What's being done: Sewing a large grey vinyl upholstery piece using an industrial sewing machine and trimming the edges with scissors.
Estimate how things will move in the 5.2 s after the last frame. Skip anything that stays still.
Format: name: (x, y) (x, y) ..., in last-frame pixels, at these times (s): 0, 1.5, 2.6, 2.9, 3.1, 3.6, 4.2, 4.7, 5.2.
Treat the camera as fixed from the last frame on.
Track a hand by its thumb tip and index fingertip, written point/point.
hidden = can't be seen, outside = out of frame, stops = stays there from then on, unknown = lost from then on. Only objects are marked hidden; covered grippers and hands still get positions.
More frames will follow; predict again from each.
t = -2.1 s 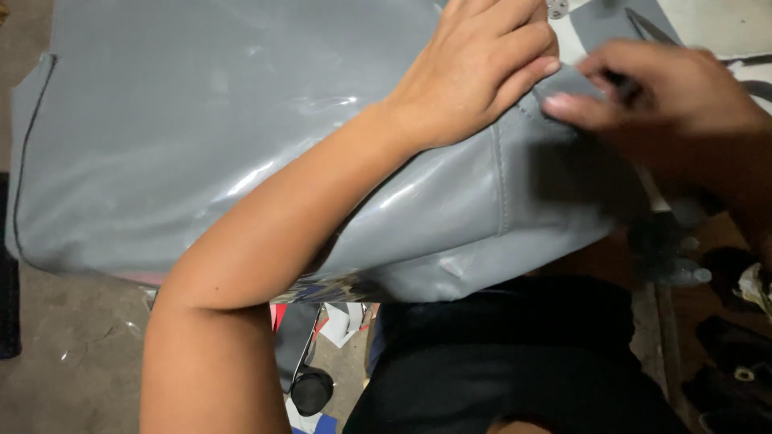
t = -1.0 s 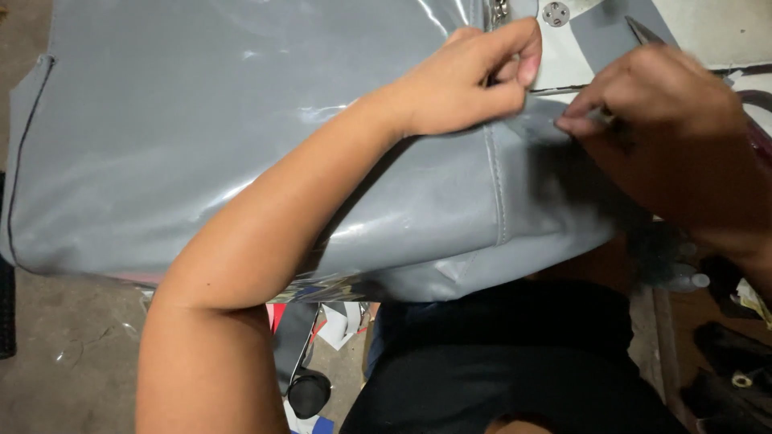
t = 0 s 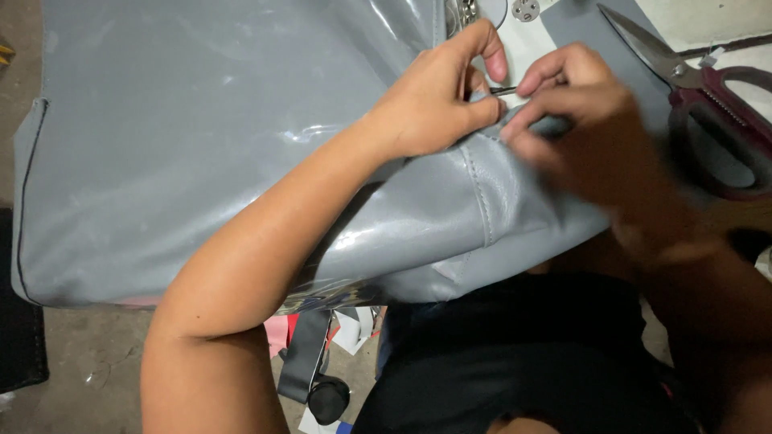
large grey vinyl upholstery piece: (289, 151) (289, 152) (298, 144) (303, 144) (307, 140) (311, 140) (308, 140) stops
left hand: (492, 109)/(494, 79) (486, 95)/(509, 94) (510, 121)/(498, 130) (502, 133)/(488, 128) (499, 134)/(485, 125) (500, 133)/(485, 126) (498, 133)/(480, 126) stops
right hand: (514, 131)/(510, 136) (541, 115)/(555, 113) (553, 146)/(554, 153) (743, 78)/(714, 60) (662, 99)/(673, 79) (652, 100)/(665, 112) (651, 99)/(662, 113) (602, 135)/(641, 123) outside

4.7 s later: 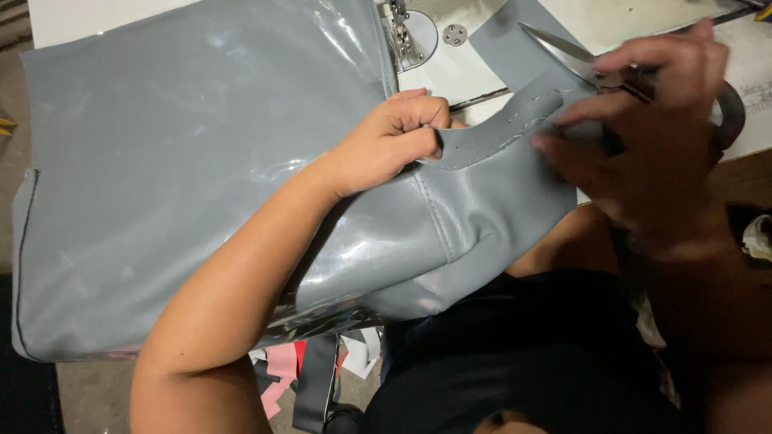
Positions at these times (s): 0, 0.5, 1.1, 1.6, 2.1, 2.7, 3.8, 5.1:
left hand: (437, 149)/(420, 143) (439, 147)/(418, 145) (478, 158)/(436, 152) (471, 146)/(496, 131) (473, 138)/(491, 101) (462, 135)/(489, 96) (457, 137)/(492, 119) (451, 139)/(494, 99)
right hand: (532, 138)/(564, 122) (698, 30)/(683, 55) (553, 123)/(562, 131) (500, 168)/(511, 149) (615, 88)/(599, 114) (539, 107)/(540, 97) (545, 97)/(557, 101) (528, 117)/(552, 101)

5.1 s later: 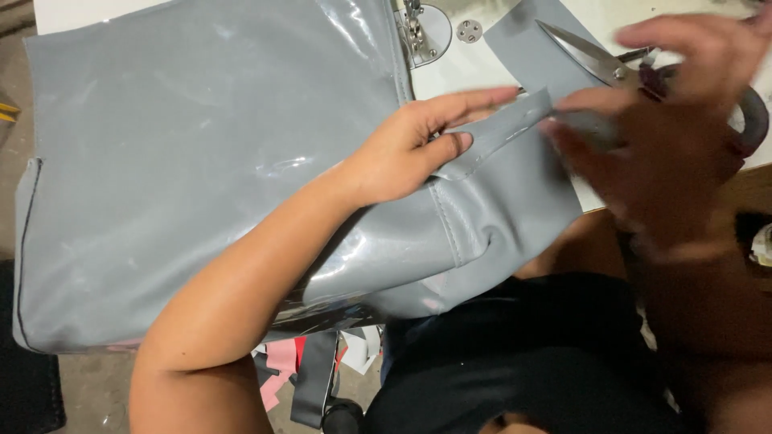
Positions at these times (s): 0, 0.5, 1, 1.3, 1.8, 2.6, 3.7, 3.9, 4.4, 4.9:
large grey vinyl upholstery piece: (271, 171) (269, 172) (271, 169) (267, 172) (270, 174) (269, 172) (263, 178) (264, 177) (254, 180) (261, 181)
left hand: (465, 139)/(513, 98) (455, 143)/(513, 116) (502, 163)/(502, 120) (493, 138)/(467, 115) (489, 135)/(476, 127) (492, 136)/(503, 117) (466, 133)/(475, 128) (469, 131)/(473, 126) (401, 103)/(432, 98) (439, 126)/(456, 133)
right hand: (549, 118)/(574, 102) (544, 116)/(555, 102) (535, 146)/(556, 138) (525, 137)/(533, 129) (544, 114)/(556, 130) (583, 91)/(591, 97) (545, 130)/(546, 141) (496, 179)/(502, 154) (462, 153)/(484, 119) (488, 137)/(511, 127)

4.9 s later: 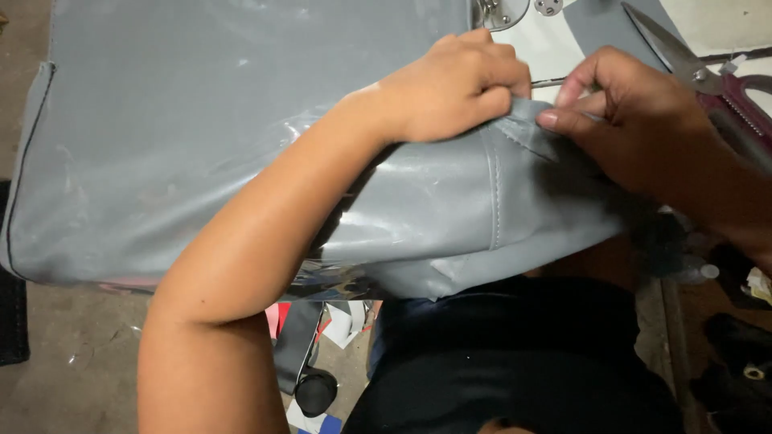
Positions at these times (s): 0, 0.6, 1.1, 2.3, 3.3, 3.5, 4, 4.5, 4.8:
left hand: (503, 99)/(517, 110) (512, 92)/(522, 92) (505, 153)/(525, 125) (519, 154)/(522, 130) (495, 138)/(488, 116) (483, 144)/(488, 116) (493, 138)/(481, 113) (503, 128)/(494, 105) (515, 180)/(525, 151)
right hand: (547, 121)/(574, 114) (543, 140)/(557, 109) (547, 135)/(545, 143) (517, 165)/(521, 154) (518, 168)/(552, 165) (518, 167)/(550, 170) (521, 168)/(550, 179) (527, 175)/(559, 195) (534, 177)/(547, 199)

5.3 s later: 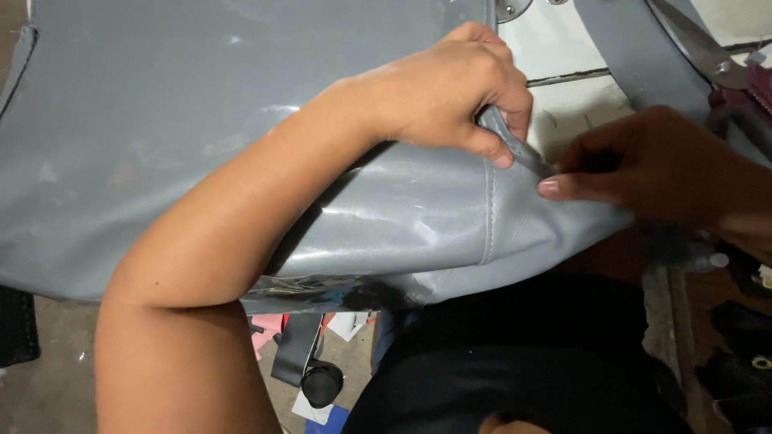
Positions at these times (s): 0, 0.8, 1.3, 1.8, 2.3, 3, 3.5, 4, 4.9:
maroon-handled scissors: (733, 76) (733, 76) (691, 120) (636, 178) (558, 258) (558, 253) (563, 266) (614, 239) (574, 237)
left hand: (506, 172)/(516, 145) (499, 156)/(507, 128) (502, 101)/(496, 84) (504, 115)/(497, 98) (509, 121)/(506, 101) (510, 120)/(511, 101) (509, 125)/(509, 104) (505, 123)/(505, 103) (507, 124)/(503, 102)
right hand: (547, 192)/(565, 202) (574, 196)/(601, 186) unknown

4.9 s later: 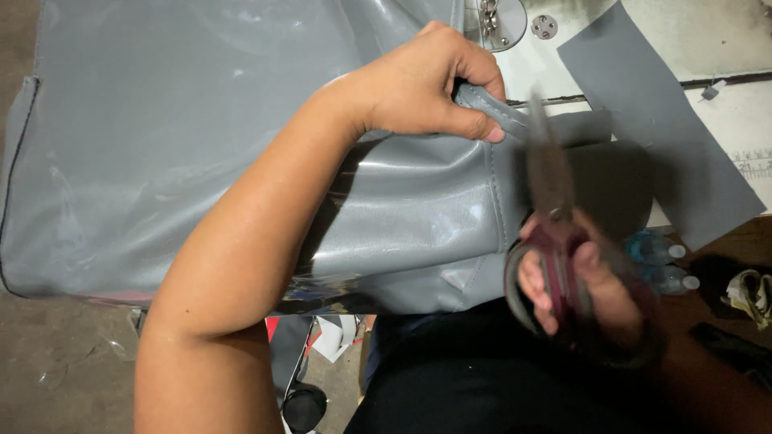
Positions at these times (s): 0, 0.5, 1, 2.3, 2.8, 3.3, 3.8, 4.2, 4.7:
maroon-handled scissors: (560, 231) (555, 248) (547, 231) (547, 254) (562, 225) (565, 250) (549, 240) (542, 219) (646, 205)
left hand: (498, 138)/(494, 119) (498, 140)/(501, 121) (497, 139)/(498, 118) (491, 143)/(495, 126) (491, 143)/(490, 124) (515, 86)/(500, 111) (468, 115)/(498, 91) (492, 129)/(492, 91) (498, 98)/(497, 105)
right hand: (590, 250)/(525, 232) (587, 257)/(522, 256) (574, 248)/(518, 233) (580, 264)/(516, 260) (594, 249)/(526, 224) (601, 262)/(530, 258) (582, 243)/(516, 250) (572, 229)/(512, 223) (599, 254)/(647, 188)

